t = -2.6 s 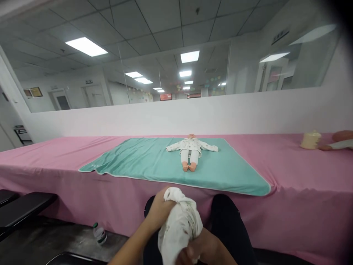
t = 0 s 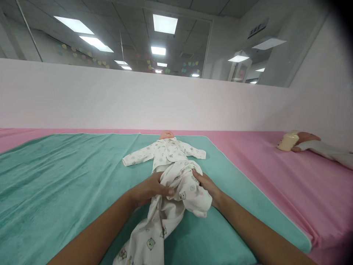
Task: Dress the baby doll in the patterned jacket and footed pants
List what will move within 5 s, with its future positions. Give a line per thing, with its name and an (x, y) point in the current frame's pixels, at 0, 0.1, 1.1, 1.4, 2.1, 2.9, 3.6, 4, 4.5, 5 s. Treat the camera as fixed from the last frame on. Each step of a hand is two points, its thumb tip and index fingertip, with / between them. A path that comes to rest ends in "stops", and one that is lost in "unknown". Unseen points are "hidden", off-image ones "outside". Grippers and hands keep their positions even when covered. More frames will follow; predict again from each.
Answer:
white patterned baby pants: (170, 202) (173, 202) (173, 184) (165, 179) (166, 194) (177, 202) (181, 197) (180, 189) (180, 190) (176, 187)
baby doll: (169, 158) (169, 158) (175, 165) (172, 162) stops
left hand: (175, 191)/(183, 178) (178, 200)/(186, 187) (170, 164)/(172, 166) (155, 151)/(155, 145) (172, 173)/(174, 167) (178, 170)/(182, 173) (174, 165)/(179, 166) (174, 171)/(177, 165) (176, 178)/(179, 171) (174, 176)/(178, 172)
right hand: (193, 171)/(185, 168) (193, 171)/(186, 167) (198, 169)/(197, 166) (197, 173)/(194, 170) (180, 167)/(175, 163) (178, 171)/(171, 166) (176, 184)/(167, 170) (175, 172)/(169, 166) (177, 169)/(169, 164) (177, 178)/(171, 170)

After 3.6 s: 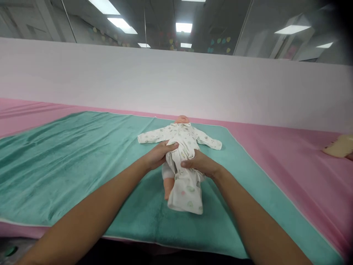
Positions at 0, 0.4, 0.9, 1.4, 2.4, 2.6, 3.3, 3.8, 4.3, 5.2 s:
white patterned baby pants: (185, 177) (186, 169) (186, 171) (182, 167) (186, 168) (187, 172) (174, 191) (174, 196) (172, 195) (177, 182)
left hand: (182, 145)/(187, 147) (181, 150)/(186, 147) (182, 158)/(186, 153) (181, 156)/(186, 153) (184, 171)/(182, 140) (181, 159)/(183, 140) (179, 208)/(171, 188) (184, 215)/(169, 195) (180, 201)/(163, 193) (175, 192)/(168, 167)
right hand: (182, 163)/(175, 150) (182, 152)/(177, 146) (184, 149)/(177, 145) (184, 158)/(179, 151) (181, 161)/(185, 164) (182, 166)/(182, 164) (174, 189)/(176, 177) (182, 200)/(177, 185) (174, 200)/(176, 186) (183, 193)/(171, 177)

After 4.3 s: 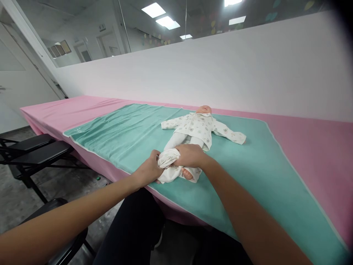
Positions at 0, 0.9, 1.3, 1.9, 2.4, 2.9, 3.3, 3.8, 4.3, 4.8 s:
white patterned baby pants: (174, 166) (178, 156) (176, 150) (179, 153) (179, 153) (175, 154) (178, 157) (184, 153) (189, 149) (194, 153)
white patterned baby jacket: (197, 127) (197, 127) (197, 127) (189, 120) (184, 119) (189, 118) (193, 117) stops
left hand: (173, 165)/(165, 159) (172, 160)/(170, 142) (170, 133)/(173, 130) (165, 120)/(167, 123) (181, 130)/(183, 131) (176, 138)/(177, 145) (171, 143)/(181, 137) (175, 130)/(180, 123) (180, 126)/(185, 126) (182, 120)/(185, 123)
right hand: (171, 165)/(177, 158) (175, 159)/(170, 148) (177, 142)/(179, 139) (195, 129)/(196, 130) (202, 136)/(207, 134) unknown

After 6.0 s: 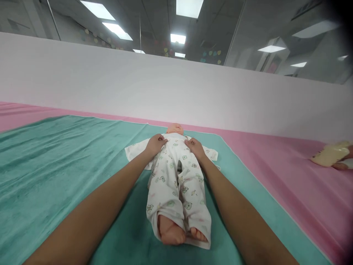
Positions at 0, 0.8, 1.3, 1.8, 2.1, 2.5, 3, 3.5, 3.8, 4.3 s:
white patterned baby pants: (178, 184) (178, 186) (176, 184) (179, 187) (181, 187) (173, 174) (167, 177) (181, 179) (180, 184) (177, 192)
baby doll: (177, 157) (177, 157) (177, 156) (178, 157) (178, 156) (174, 150) (172, 151) (179, 154) (179, 157) (175, 162)
right hand: (185, 141)/(190, 147) (193, 155)/(196, 159) (191, 155)/(193, 156) (190, 157)/(186, 150) (189, 154)/(187, 149) (186, 156)/(182, 148) (190, 157)/(184, 153) (191, 151)/(188, 150) (190, 154)/(191, 154) (189, 151)/(190, 153)

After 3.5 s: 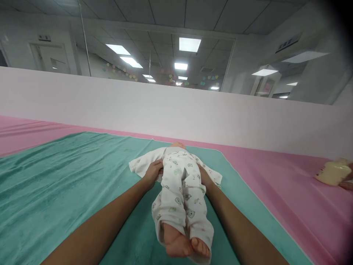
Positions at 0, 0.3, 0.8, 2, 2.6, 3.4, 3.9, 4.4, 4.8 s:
white patterned baby pants: (182, 191) (181, 196) (178, 203) (180, 196) (174, 196) (173, 199) stops
baby doll: (181, 168) (180, 170) (177, 174) (178, 172) (177, 166) (175, 167) (176, 168) (175, 170) (175, 173)
left hand: (166, 164)/(168, 166) (165, 159)/(166, 162) (168, 162)/(164, 165) (167, 175)/(170, 171) (168, 166)/(169, 161) (168, 165)/(169, 162) (169, 165)/(171, 165) (162, 163)/(162, 165) (164, 159)/(165, 162)
right hand: (191, 165)/(189, 164) (190, 168)/(191, 168) (189, 165)/(190, 167) (189, 172)/(185, 168) (185, 172)/(181, 166) (182, 169)/(179, 163) (185, 167)/(181, 165) (186, 170)/(184, 166) (183, 158)/(183, 161)

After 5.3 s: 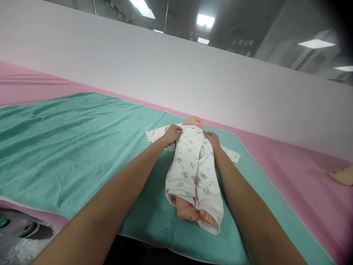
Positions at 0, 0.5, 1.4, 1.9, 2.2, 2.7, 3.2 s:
white patterned baby pants: (194, 168) (189, 170) (201, 171) (204, 179) (201, 178) (200, 173) (201, 174)
left hand: (182, 132)/(183, 132) (178, 128)/(178, 128) (168, 222)/(179, 204) (161, 222)/(171, 217) (162, 237)/(173, 223) (186, 223)/(187, 208) (189, 232)/(198, 214)
right hand: (202, 131)/(205, 136) (206, 132)/(206, 135) (181, 208)/(188, 217) (184, 244)/(178, 242) (198, 236)/(192, 229) (205, 239)/(201, 223) (211, 234)/(211, 233)

